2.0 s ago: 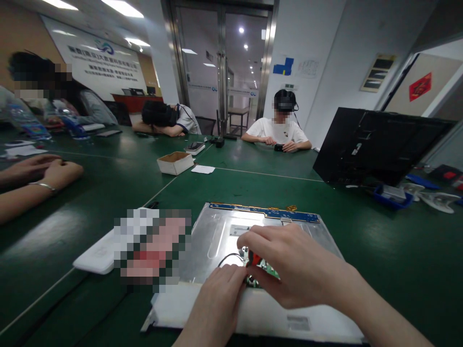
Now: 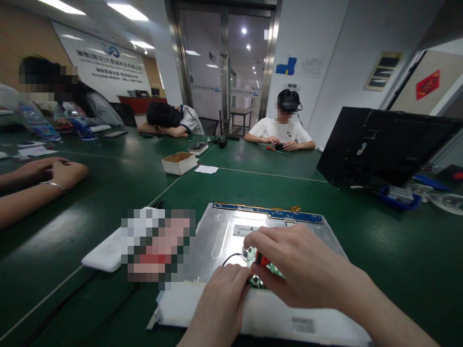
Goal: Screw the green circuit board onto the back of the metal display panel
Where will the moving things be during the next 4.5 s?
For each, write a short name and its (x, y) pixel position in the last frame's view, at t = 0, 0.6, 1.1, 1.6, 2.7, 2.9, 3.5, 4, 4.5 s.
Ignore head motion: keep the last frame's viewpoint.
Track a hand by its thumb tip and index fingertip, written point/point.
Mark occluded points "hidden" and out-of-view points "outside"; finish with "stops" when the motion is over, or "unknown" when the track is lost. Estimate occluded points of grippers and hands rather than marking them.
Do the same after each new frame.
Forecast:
right hand: (258, 268)/(251, 258) (261, 268)/(253, 259) (265, 271)/(255, 263) (262, 271)/(256, 261) (256, 267)/(255, 257) (263, 273)/(255, 262) (264, 271)/(256, 258) (262, 268)/(258, 259) (258, 270)/(262, 262)

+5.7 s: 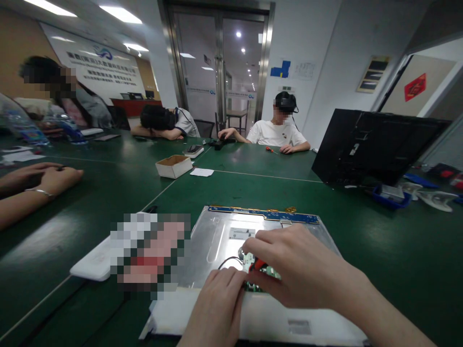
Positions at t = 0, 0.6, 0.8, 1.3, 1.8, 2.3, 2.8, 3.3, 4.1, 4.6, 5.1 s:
red and black screwdriver: (259, 264) (259, 261) (259, 257) (255, 257) (254, 263) (256, 259) (256, 255) (258, 253) (259, 253) (260, 255) (257, 259)
right hand: (253, 274)/(256, 266) (253, 271)/(249, 258) (262, 267)/(249, 256) (257, 271)/(243, 254) (254, 277)/(251, 264) (251, 270)/(251, 260) (250, 266)/(251, 257) (257, 265)/(248, 251) (250, 263)/(252, 250) (254, 266)/(247, 254) (256, 270)/(249, 262)

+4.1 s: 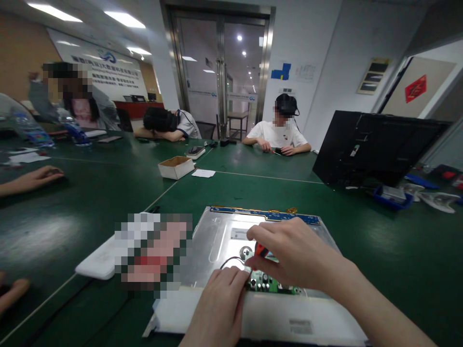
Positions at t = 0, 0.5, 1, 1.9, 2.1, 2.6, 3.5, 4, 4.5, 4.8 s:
red and black screwdriver: (260, 252) (262, 254) (259, 257) (259, 261) (260, 258) (262, 255) (260, 258) (260, 256) (260, 255) (260, 259)
right hand: (252, 261)/(254, 249) (257, 264)/(249, 253) (258, 269)/(251, 260) (259, 275)/(247, 263) (253, 268)/(249, 257) (256, 266)/(249, 251) (259, 267)/(249, 256) (259, 266)/(252, 257) (258, 265)/(250, 255) (263, 274)/(251, 261)

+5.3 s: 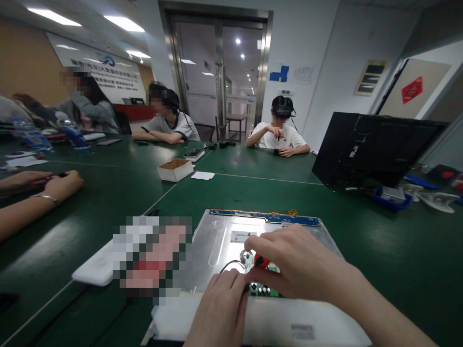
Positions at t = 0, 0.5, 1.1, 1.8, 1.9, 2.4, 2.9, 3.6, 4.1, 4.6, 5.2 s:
left hand: (239, 294)/(253, 290) (236, 302)/(251, 293) (235, 304)/(252, 290) (235, 303)/(250, 293) (236, 302)/(250, 294) (235, 304)/(250, 294) (235, 303)/(251, 291) (238, 296)/(250, 293) stops
right hand: (248, 274)/(255, 262) (250, 278)/(252, 271) (243, 269)/(252, 261) (249, 264)/(256, 265) (256, 268)/(255, 265) (252, 265)/(255, 265) (246, 266)/(256, 264) (253, 268)/(255, 264) (250, 265)/(257, 264) (248, 272)/(256, 266) (245, 278)/(254, 269)

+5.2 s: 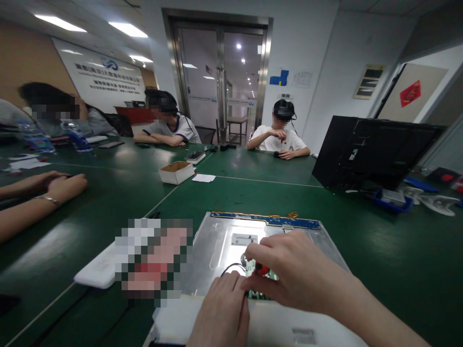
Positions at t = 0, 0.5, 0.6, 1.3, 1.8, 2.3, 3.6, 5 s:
right hand: (247, 280)/(256, 271) (257, 288)/(254, 277) (249, 284)/(256, 273) (254, 273)/(257, 269) (257, 272)/(257, 270) (252, 271)/(258, 267) (253, 276)/(258, 271) (247, 280)/(258, 273)

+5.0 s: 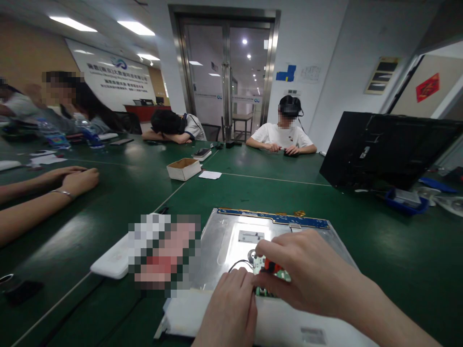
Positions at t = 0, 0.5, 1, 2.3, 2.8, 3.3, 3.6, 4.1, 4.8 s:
right hand: (257, 277)/(267, 271) (272, 273)/(267, 271) (269, 273)/(265, 265) (268, 269)/(267, 266) (270, 269)/(267, 263) (270, 270)/(269, 266) (260, 273)/(272, 269) (262, 276)/(267, 263) (269, 270)/(265, 259)

